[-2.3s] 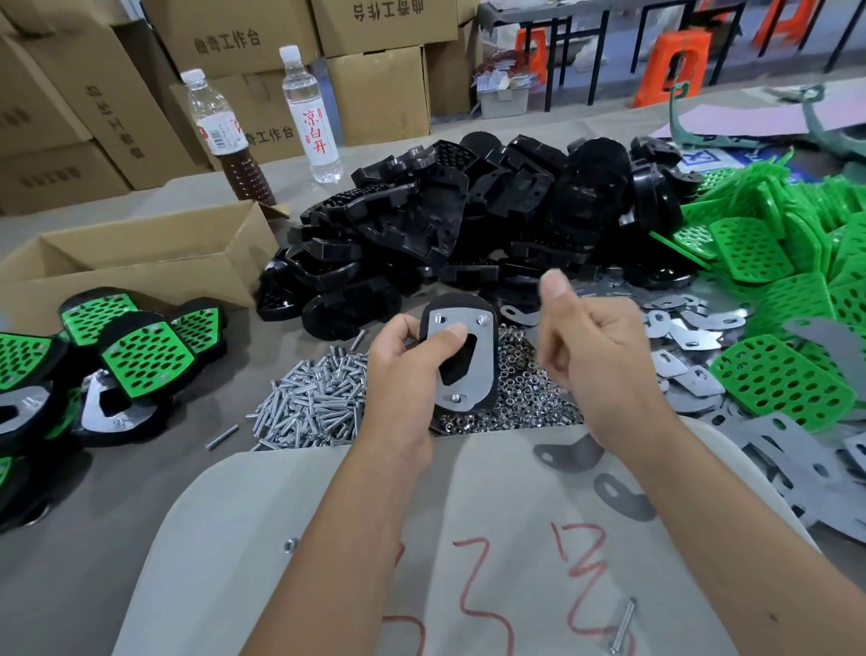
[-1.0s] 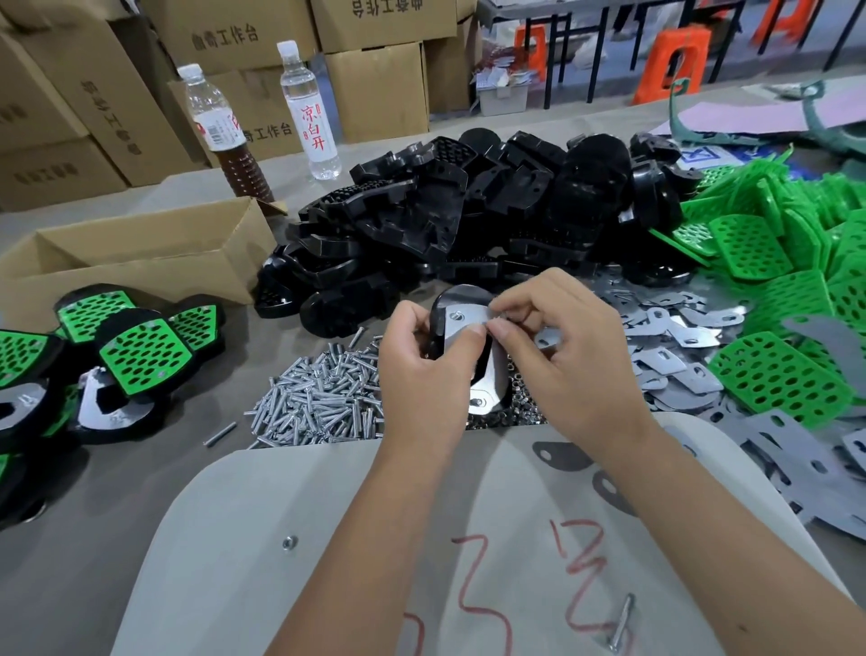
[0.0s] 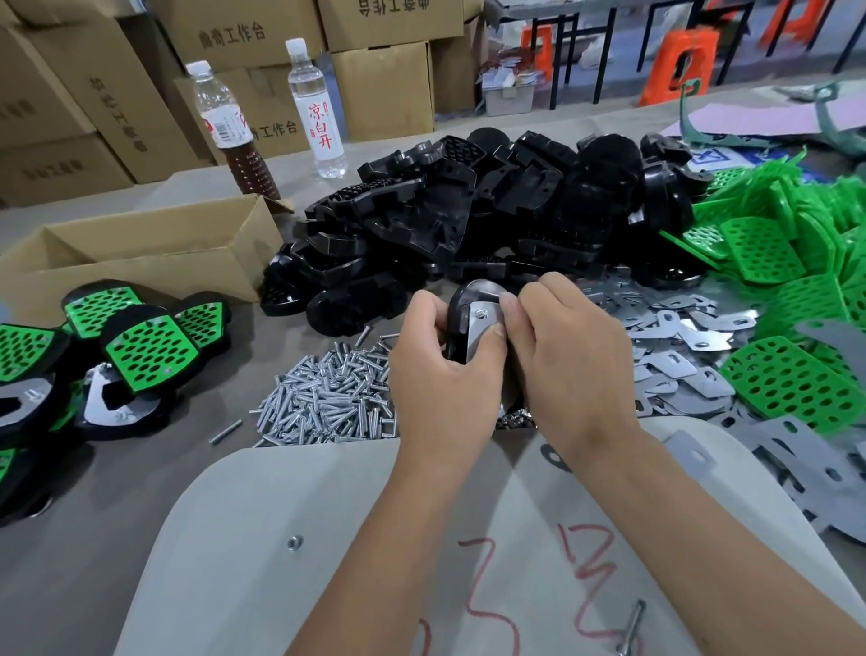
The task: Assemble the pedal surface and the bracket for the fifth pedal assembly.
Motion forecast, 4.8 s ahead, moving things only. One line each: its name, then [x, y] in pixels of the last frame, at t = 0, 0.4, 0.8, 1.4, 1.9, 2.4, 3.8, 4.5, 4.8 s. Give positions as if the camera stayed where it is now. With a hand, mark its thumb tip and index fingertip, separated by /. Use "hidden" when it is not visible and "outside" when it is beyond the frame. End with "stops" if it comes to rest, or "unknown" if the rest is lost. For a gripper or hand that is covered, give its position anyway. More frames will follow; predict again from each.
black and green pedal assembly with metal bracket: [480, 338] [472, 335] [429, 332] [452, 333] [489, 318] [484, 314] [489, 319] [489, 317] [484, 313]
small steel nut: hidden hidden [447, 302] [466, 305] hidden hidden hidden hidden hidden
small steel nut: hidden hidden hidden [508, 331] [508, 305] stops
left hand: [495, 319]/[463, 337] [483, 319]/[454, 336] [431, 304]/[403, 331] [436, 310]/[422, 336] [508, 326]/[481, 330] [498, 319]/[472, 326] [508, 324]/[476, 333] [503, 330]/[476, 328] [498, 330]/[481, 292]
right hand: [515, 292]/[535, 336] [508, 302]/[523, 336] [493, 367]/[508, 366] [518, 336]/[508, 333] [512, 312]/[515, 300] [506, 318]/[509, 308] [507, 311]/[515, 339] [511, 306]/[531, 339] [507, 309]/[511, 319]

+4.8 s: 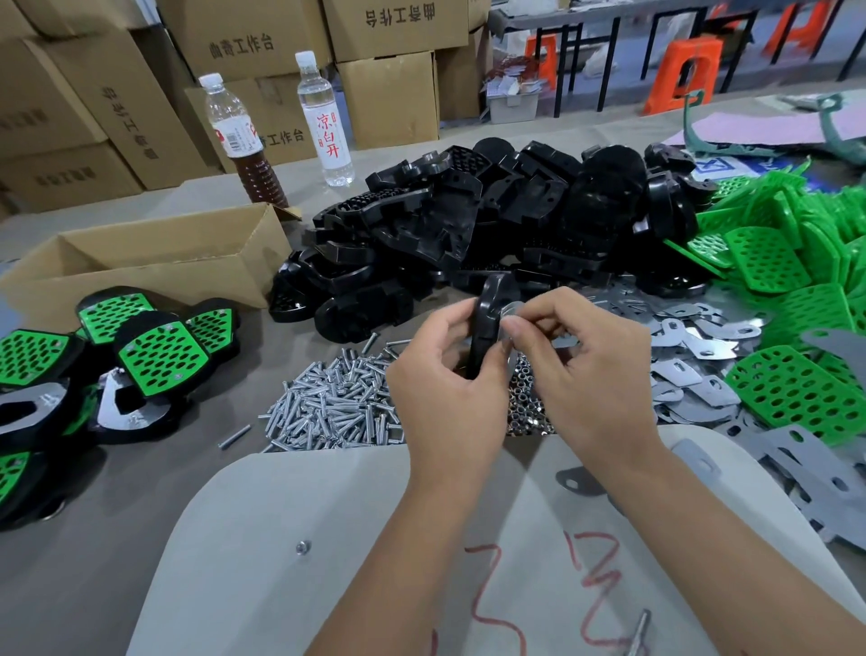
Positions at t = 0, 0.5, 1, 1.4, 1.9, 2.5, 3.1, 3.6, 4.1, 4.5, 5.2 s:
black and green pedal assembly with metal bracket: [490, 322] [487, 320] [487, 316] [495, 315] [496, 318] [498, 325] [486, 322] [486, 323] [486, 319] [489, 327] [497, 339]
small steel nut: [507, 311] [510, 313] [510, 307] hidden hidden hidden [511, 310] [508, 312] [505, 314] [473, 301] [480, 309]
left hand: [504, 338]/[487, 301] [501, 340]/[488, 302] [501, 339]/[489, 301] [507, 340]/[498, 300] [507, 341]/[500, 301] [507, 343]/[502, 303] [498, 338]/[494, 302] [497, 336]/[491, 301] [497, 330]/[487, 301] [471, 331]/[464, 309] [483, 340]/[473, 320]
right hand: [512, 318]/[516, 327] [519, 320]/[518, 317] [517, 314]/[518, 325] [523, 302]/[526, 340] [525, 303]/[530, 336] [533, 298]/[537, 340] [518, 312]/[519, 332] [519, 308]/[523, 330] [512, 319]/[515, 327] [547, 306]/[529, 271] [508, 334]/[511, 319]

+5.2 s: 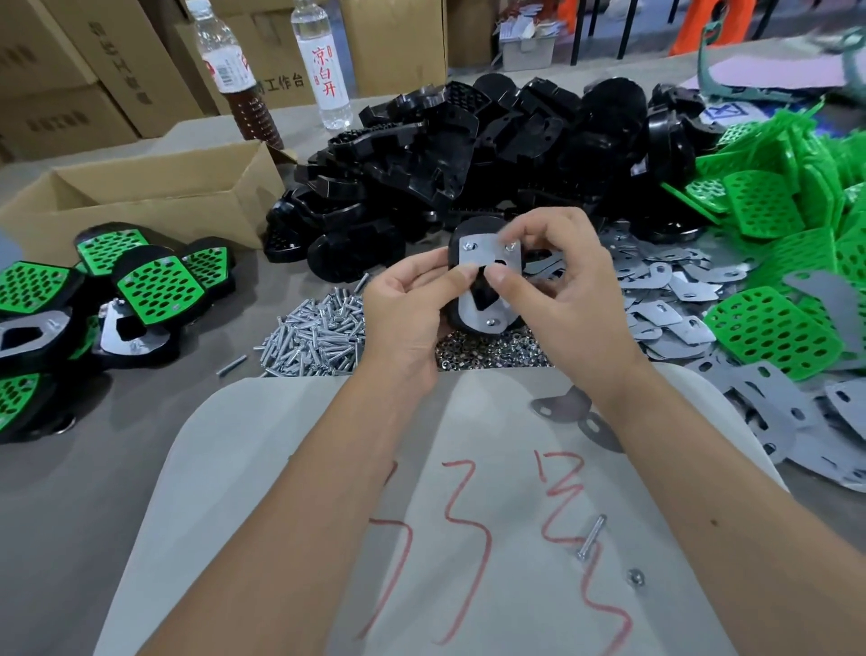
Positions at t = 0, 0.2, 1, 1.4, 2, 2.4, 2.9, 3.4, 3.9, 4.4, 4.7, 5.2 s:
black and green pedal assembly with metal bracket: [484, 275] [496, 283] [491, 285] [485, 279] [463, 254] [467, 259] [477, 256] [418, 258] [441, 269] stops
small steel nut: hidden hidden hidden hidden hidden hidden hidden [430, 229] [444, 235] [449, 230] [448, 234] [449, 238]
small steel nut: [470, 246] [485, 254] hidden hidden hidden hidden hidden [403, 235] [412, 249] [416, 245] stops
small steel nut: hidden hidden hidden hidden hidden hidden hidden hidden [479, 265] [458, 282] stops
left hand: [471, 276]/[463, 258] [492, 278]/[479, 254] [495, 272]/[480, 242] [493, 277]/[470, 237] [470, 259]/[458, 221] [478, 262]/[462, 227] [483, 253]/[470, 217] [411, 259]/[396, 235] [419, 259]/[419, 265] stops
right hand: [494, 268]/[497, 252] [495, 259]/[489, 246] [506, 236]/[518, 253] [506, 235]/[519, 251] [501, 240]/[499, 265] [504, 244]/[502, 269] [521, 228]/[512, 272] [458, 336]/[482, 334] [481, 272]/[479, 267] [459, 288]/[462, 287] [457, 291]/[458, 295] [464, 287]/[462, 291]

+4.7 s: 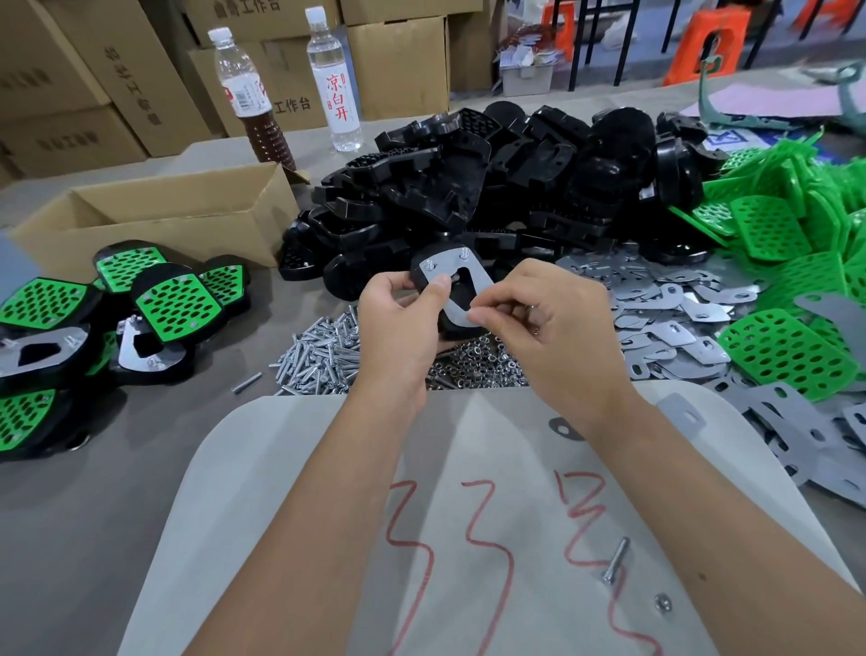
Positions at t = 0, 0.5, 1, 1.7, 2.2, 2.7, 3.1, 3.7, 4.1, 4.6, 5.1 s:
small steel nut: [463, 254] [463, 259] [465, 254] [460, 249] [456, 249] [438, 252] [449, 249] [460, 262] hidden hidden hidden
small steel nut: [432, 265] [434, 268] [434, 267] [429, 262] [425, 266] [408, 270] [419, 266] [432, 269] hidden hidden hidden
left hand: [440, 277]/[430, 282] [440, 281]/[432, 285] [442, 281]/[436, 289] [438, 278]/[426, 280] [435, 280]/[429, 287] [425, 283]/[421, 287] [433, 283]/[426, 287] [441, 278]/[423, 280] [439, 272]/[415, 279] [453, 281]/[423, 289] [468, 290]/[428, 297]
right hand: [473, 310]/[475, 315] [480, 307]/[478, 310] [475, 308]/[475, 306] [478, 313]/[477, 301] [470, 316]/[484, 301] [510, 277]/[538, 339] [503, 286]/[504, 318] [479, 316]/[484, 321] [472, 301]/[491, 313] [500, 291]/[513, 325] [511, 291]/[517, 338]

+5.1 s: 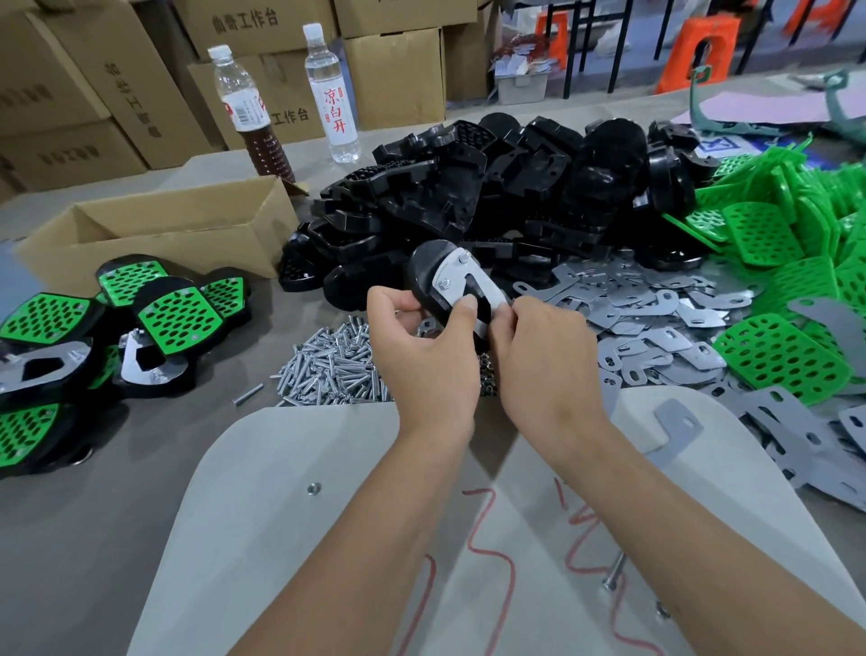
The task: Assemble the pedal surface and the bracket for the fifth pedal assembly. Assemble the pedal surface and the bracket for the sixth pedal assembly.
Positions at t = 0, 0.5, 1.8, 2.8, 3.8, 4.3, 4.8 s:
black and green pedal assembly with metal bracket: [457, 287] [477, 285] [492, 272] [196, 295] [112, 327] stops
black plastic pedal base: hidden hidden hidden hidden [467, 233] [648, 283] [606, 280]
green perforated pedal surface plate: [782, 357] [782, 357] [782, 357] [782, 357] [782, 357] [782, 357] [807, 202]
left hand: [466, 300]/[426, 307] [455, 268]/[441, 298] [448, 273]/[442, 262] [131, 295]/[154, 303] [424, 260]/[438, 275] [644, 284]/[627, 273] [578, 265]/[576, 267]
right hand: [508, 299]/[515, 346] [473, 310]/[473, 286] [496, 303]/[493, 267] [219, 311]/[188, 249] [467, 226]/[473, 218] [710, 292]/[747, 288] [779, 183]/[771, 181]

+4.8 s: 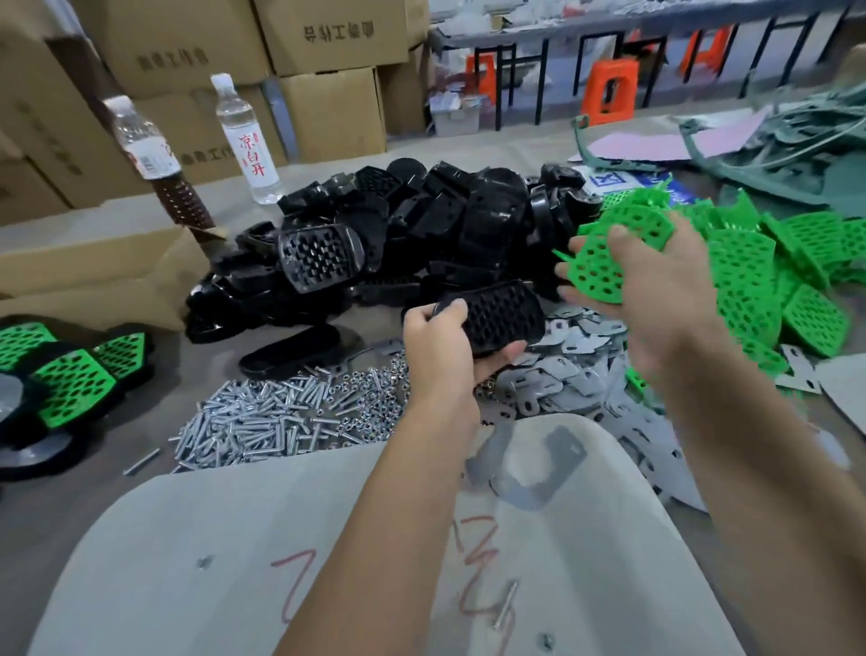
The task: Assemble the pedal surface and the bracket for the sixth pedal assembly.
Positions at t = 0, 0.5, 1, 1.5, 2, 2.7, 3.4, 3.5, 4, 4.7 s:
black plastic pedal base: [490, 319] [358, 350] [362, 355] [358, 349] [364, 348] [367, 354] [377, 350] [385, 349] [396, 356] [388, 354]
green perforated pedal surface plate: [620, 252] [404, 336] [377, 336] [414, 323] [389, 354] [390, 353] [384, 353] [392, 353] [396, 359] [387, 357]
left hand: [463, 307]/[463, 308] [309, 318]/[325, 348] [314, 326]/[353, 339] [299, 326]/[317, 352] [335, 320]/[352, 348] [334, 333]/[354, 349] [378, 343]/[369, 332] [386, 341]/[375, 334] [396, 356]/[386, 342] [385, 353]/[383, 340]
right hand: [614, 229]/[611, 227] [401, 341]/[393, 313] [387, 340]/[383, 300] [430, 298]/[416, 295] [397, 349]/[413, 310] [400, 347]/[418, 314] [390, 332]/[426, 310] [394, 335]/[405, 333] [400, 336]/[410, 333] [413, 334]/[402, 332]

